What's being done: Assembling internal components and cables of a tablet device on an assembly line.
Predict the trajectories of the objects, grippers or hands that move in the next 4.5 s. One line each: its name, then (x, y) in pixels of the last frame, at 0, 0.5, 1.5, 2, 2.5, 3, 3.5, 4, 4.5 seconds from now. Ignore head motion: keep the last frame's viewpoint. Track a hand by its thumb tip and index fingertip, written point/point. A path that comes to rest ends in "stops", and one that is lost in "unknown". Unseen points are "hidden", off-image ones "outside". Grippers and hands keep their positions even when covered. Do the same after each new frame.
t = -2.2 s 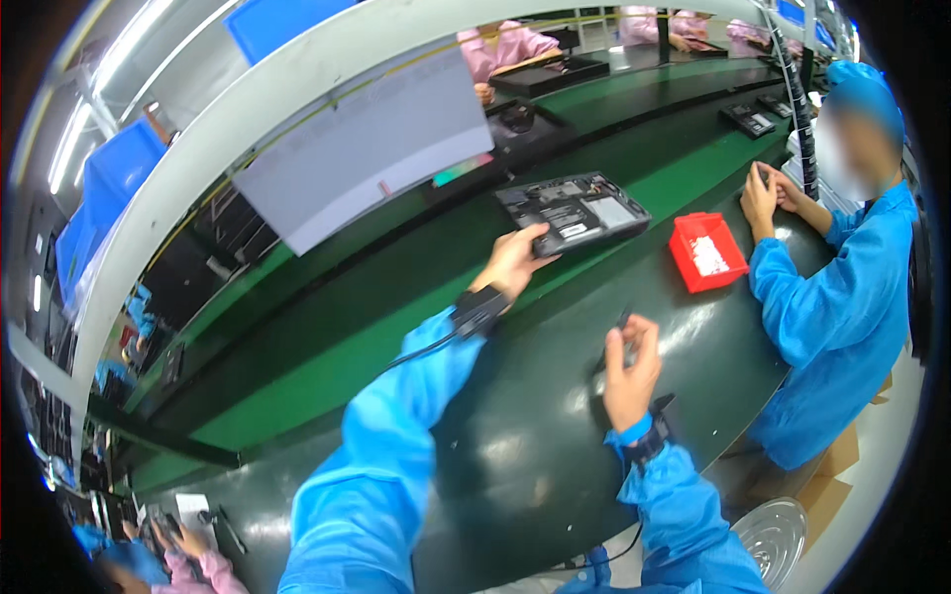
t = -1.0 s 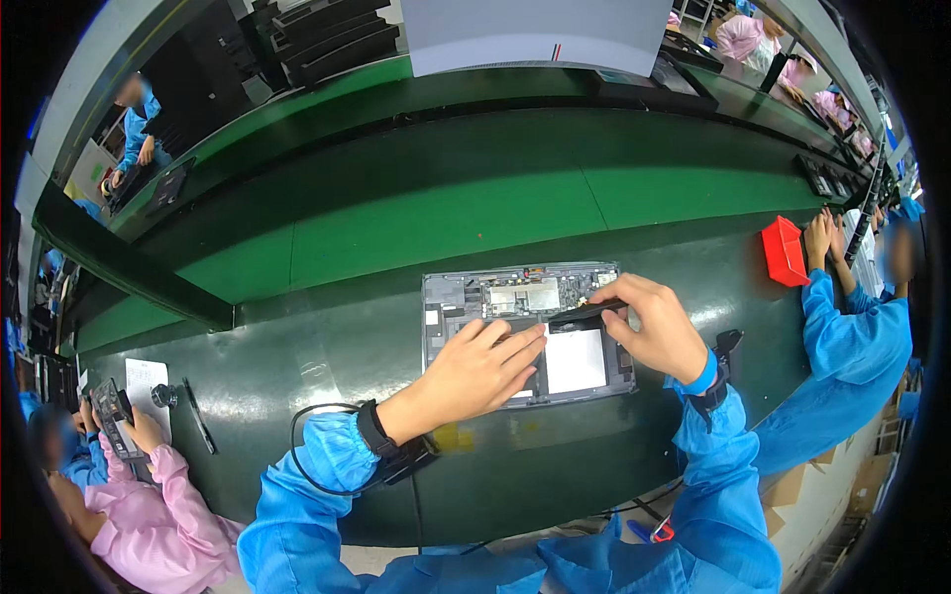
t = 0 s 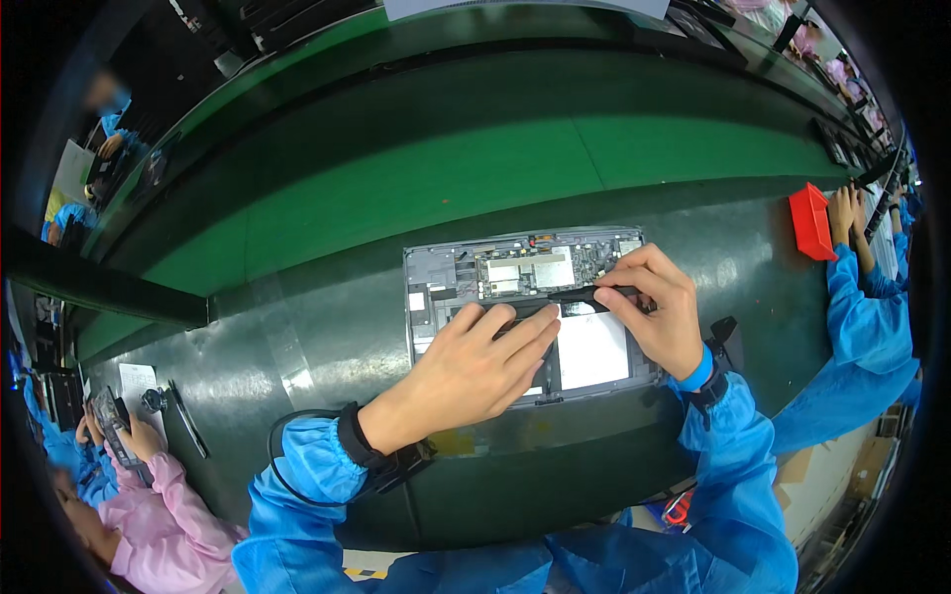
black tweezers: (591, 293) (592, 293) (604, 281) (609, 279) (611, 277) (571, 243) (597, 333) (592, 361) (614, 507)
left hand: (525, 364)/(551, 324) (524, 363)/(552, 322) (530, 361)/(551, 320) (529, 357)/(552, 319) (525, 358)/(550, 318) (531, 360)/(552, 319) (530, 359)/(553, 316) (545, 380)/(566, 337) (540, 515)/(546, 507)
right hand: (601, 295)/(604, 282) (599, 297)/(602, 284) (587, 284)/(607, 282) (587, 281)/(604, 283) (589, 278)/(605, 280) (563, 284)/(575, 254) (590, 309)/(564, 286) (591, 372)/(593, 297) (569, 508)/(582, 490)

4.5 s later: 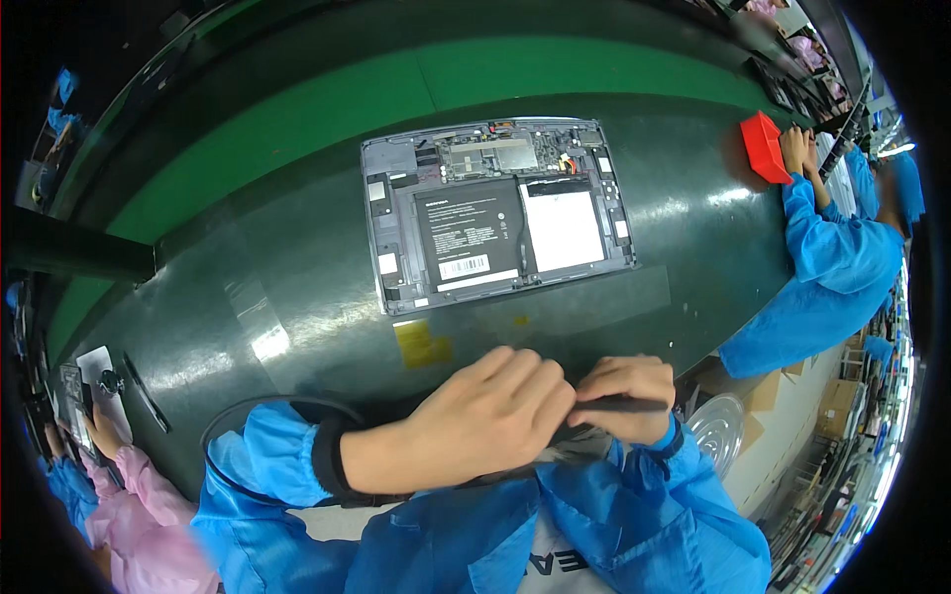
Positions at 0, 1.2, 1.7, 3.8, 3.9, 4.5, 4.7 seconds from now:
black tweezers: (617, 404) (702, 178) (564, 105) (612, 312) (619, 318) (590, 388) (576, 350)
small yellow tape piece: (520, 319) (649, 180) (567, 167) stops
left hand: (540, 422)/(546, 409) (559, 267)/(558, 203) (569, 230)/(583, 184) (485, 437)/(488, 384) (485, 434)/(487, 384) (496, 424)/(496, 395) (500, 421)/(497, 384)
right hand: (567, 413)/(580, 388) (699, 185)/(700, 151) (567, 114)/(562, 81) (619, 326)/(617, 303) (615, 334)/(612, 311) (555, 399)/(565, 382) (558, 358)/(571, 343)

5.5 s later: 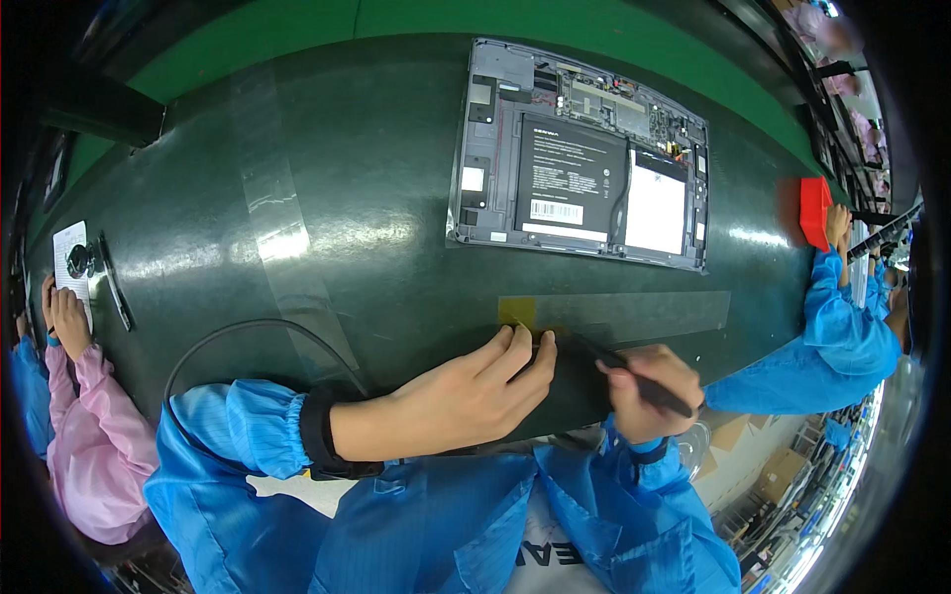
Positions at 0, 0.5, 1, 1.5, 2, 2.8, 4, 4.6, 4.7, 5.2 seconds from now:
open tablet chassis with battery: (585, 159) (585, 159) (585, 159) (585, 159) (598, 168) outside outside stops
black tweezers: (639, 382) (718, 202) (686, 225) (681, 232) (710, 208) hidden (774, 158) (779, 163) (773, 167) hidden
small yellow tape piece: (609, 238) (643, 185) (613, 205) (612, 215) (609, 206) hidden hidden hidden hidden hidden
left hand: (509, 392)/(535, 354) (580, 285)/(614, 234) (573, 274)/(609, 227) (570, 291)/(596, 231) (530, 182)/(530, 92) outside (600, 403)/(615, 397) (638, 478)/(650, 470) (638, 476)/(649, 470) (656, 386)/(676, 374)
right hand: (598, 375)/(631, 359) (701, 212)/(707, 191) (665, 237)/(676, 210) (662, 243)/(673, 219) (685, 204)/(690, 197) (690, 165)/(681, 162) (775, 165)/(772, 163) (782, 171)/(780, 168) (782, 167)/(779, 165) (777, 162)/(775, 157)

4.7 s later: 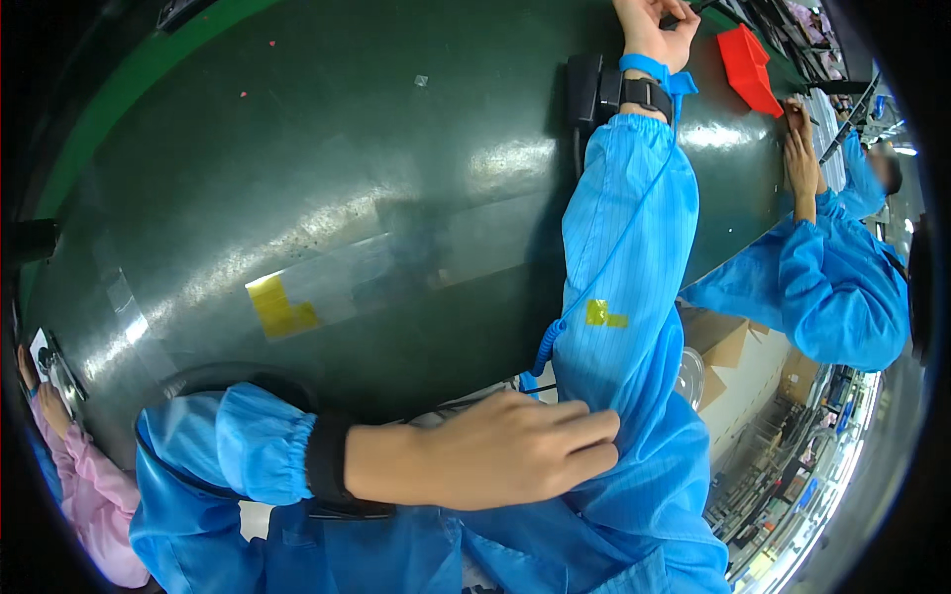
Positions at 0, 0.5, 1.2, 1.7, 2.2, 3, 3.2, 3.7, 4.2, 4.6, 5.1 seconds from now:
black tweezers: (681, 16) hidden hidden hidden hidden hidden hidden (643, 22) (647, 25) (650, 25) (665, 19)
small yellow tape piece: (597, 312) (595, 306) (601, 315) (567, 309) (513, 282) (550, 280) (560, 279) (624, 309) (592, 262) (593, 268) (592, 243)
left hand: (574, 463)/(589, 452) (566, 332)/(587, 309) (577, 323)/(582, 309) (545, 321)/(539, 309) (497, 293)/(484, 287) (528, 286)/(528, 281) (547, 283)/(540, 278) (607, 321)/(620, 307) (582, 271)/(586, 253) (583, 277)/(584, 264) (582, 251)/(580, 241)
right hand: (692, 15)/(687, 12) (684, 11)/(677, 4) (677, 12)/(668, 5) (674, 13)/(667, 10) (672, 15)/(662, 13) (673, 19)/(665, 18) (677, 21)/(671, 20) (664, 16)/(658, 16) (669, 18)/(662, 19) stops

